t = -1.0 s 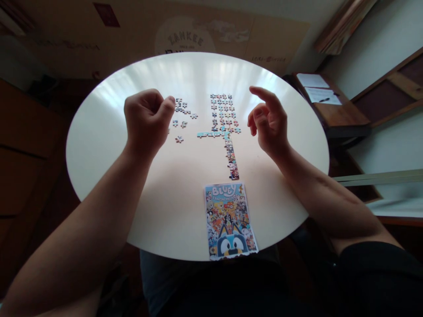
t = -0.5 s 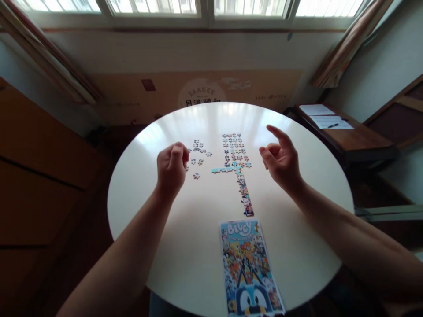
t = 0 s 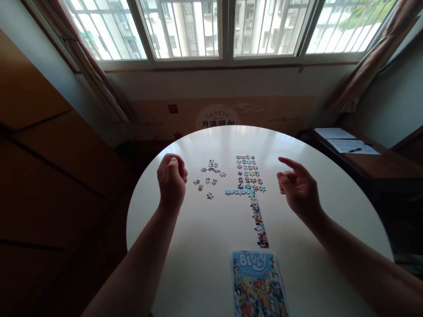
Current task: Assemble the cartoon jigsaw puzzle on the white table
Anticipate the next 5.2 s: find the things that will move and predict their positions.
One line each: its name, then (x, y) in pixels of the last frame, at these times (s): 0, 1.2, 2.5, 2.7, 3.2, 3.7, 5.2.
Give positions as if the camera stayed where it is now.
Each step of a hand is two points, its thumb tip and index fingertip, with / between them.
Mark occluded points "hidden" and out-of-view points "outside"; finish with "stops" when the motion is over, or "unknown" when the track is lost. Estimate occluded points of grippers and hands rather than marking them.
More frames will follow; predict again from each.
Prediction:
small multicolored jigsaw edge piece: hidden hidden (203, 161) (192, 164) stops
dark and orange jigsaw edge piece: hidden hidden hidden (210, 167) (210, 167) (211, 167) (185, 182)
left hand: (179, 161)/(183, 167) (194, 165)/(195, 166) (201, 159)/(203, 162) (190, 157)/(192, 166) (185, 167)/(192, 163) (203, 168)/(210, 166) (181, 186)/(184, 183)
right hand: (278, 176)/(278, 160) (273, 179)/(266, 176) (270, 182)/(263, 180) stops

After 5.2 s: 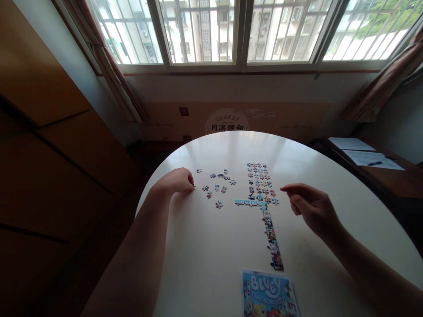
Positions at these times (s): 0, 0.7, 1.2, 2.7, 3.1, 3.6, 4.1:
dark and orange jigsaw edge piece: (194, 187) (268, 232) (270, 255) (266, 250) (227, 206) (227, 216) (227, 216)
left hand: (190, 190)/(193, 187) (270, 235)/(262, 230) (273, 253)/(272, 247) (266, 250)/(262, 242) (228, 207)/(224, 202) (197, 179)/(197, 176) (194, 186)/(199, 180)
right hand: (290, 195)/(282, 192) (291, 195)/(283, 192) (286, 197)/(278, 196) (283, 258)/(281, 251) (276, 239)/(272, 236) (276, 229)/(271, 230) (275, 227)/(270, 227)

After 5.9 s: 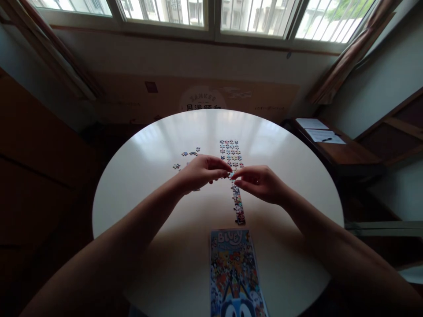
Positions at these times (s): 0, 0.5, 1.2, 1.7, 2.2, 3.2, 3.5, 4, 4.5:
small multicolored jigsaw edge piece: (230, 173) (235, 180) (236, 199) (231, 195) (237, 209) (238, 217) (238, 218) (238, 217) (234, 221)
left hand: (228, 173)/(231, 170) (238, 184)/(231, 179) (238, 201)/(230, 195) (231, 198)/(236, 194) (234, 213)/(235, 209) (237, 217)/(234, 217) (237, 217)/(232, 217) (238, 216)/(232, 217) (230, 178)/(224, 180)
right hand: (236, 183)/(234, 181) (237, 181)/(237, 181) (239, 198)/(239, 199) (245, 182)/(243, 182) (247, 212)/(260, 209) (245, 215)/(256, 216) (246, 215)/(253, 216) (246, 215)/(254, 215) (245, 218)/(259, 213)

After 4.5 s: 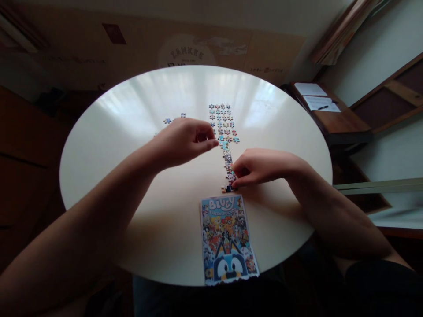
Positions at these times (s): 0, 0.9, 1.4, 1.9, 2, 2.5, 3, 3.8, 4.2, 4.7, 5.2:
black jigsaw edge piece: (175, 119) (175, 119) (175, 119) (175, 119) (175, 119) (175, 119) (174, 121) (204, 113) (217, 123) (221, 130) (223, 143)
left hand: (216, 145)/(210, 148) (199, 122)/(192, 122) (167, 101)/(164, 108) (131, 84)/(130, 94) (129, 82)/(129, 93) (168, 118)/(171, 118) (171, 122)/(174, 122) (204, 119)/(198, 119) (220, 129)/(215, 128) (220, 130)/(215, 135) (220, 151)/(220, 150)
right hand: (234, 187)/(248, 181) (235, 186)/(252, 178) (227, 155)/(251, 160) (227, 166)/(244, 169) (226, 166)/(242, 170) (223, 155)/(237, 166) (230, 138)/(236, 156) (228, 138)/(227, 140) (226, 140)/(221, 132) (228, 139)/(224, 132) (229, 142)/(224, 138)

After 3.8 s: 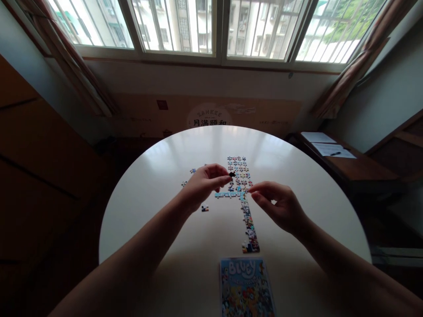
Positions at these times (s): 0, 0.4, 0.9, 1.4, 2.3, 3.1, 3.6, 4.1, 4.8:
black jigsaw edge piece: (232, 174) (243, 182) (246, 188) (248, 202) (242, 237) (242, 246) stops
left hand: (232, 179)/(226, 177) (245, 187)/(239, 184) (245, 187)/(239, 190) (244, 206)/(244, 205) (239, 238)/(235, 239) (239, 243)/(236, 248) (240, 245)/(233, 248) (238, 244)/(229, 246) (233, 249)/(225, 248)
right hand: (252, 195)/(250, 196) (250, 196)/(245, 188) (251, 195)/(247, 188) (252, 198)/(248, 194) (252, 244)/(247, 242) (261, 249)/(254, 258) (259, 253)/(249, 255) (257, 252)/(250, 258) (256, 248)/(260, 258)

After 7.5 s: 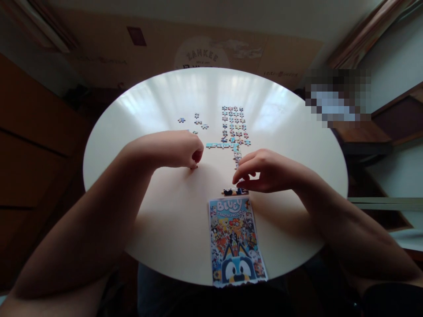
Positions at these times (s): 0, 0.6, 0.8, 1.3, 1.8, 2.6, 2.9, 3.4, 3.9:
dark and orange jigsaw edge piece: (195, 166) (216, 191) stops
left hand: (193, 167)/(194, 167) (216, 189)/(218, 190) (216, 187)/(221, 193) (217, 188)/(223, 193) (221, 192)/(218, 191) (223, 181)/(215, 181) (219, 143)/(201, 149) (212, 194)/(196, 190) (212, 202)/(205, 199)
right hand: (241, 185)/(237, 188) (238, 194)/(233, 199) (238, 193)/(232, 199) (236, 193)/(232, 198) (237, 193)/(231, 197) (236, 193)/(231, 196) (241, 161)/(239, 162) (242, 162)/(240, 163) (245, 168)/(245, 169)

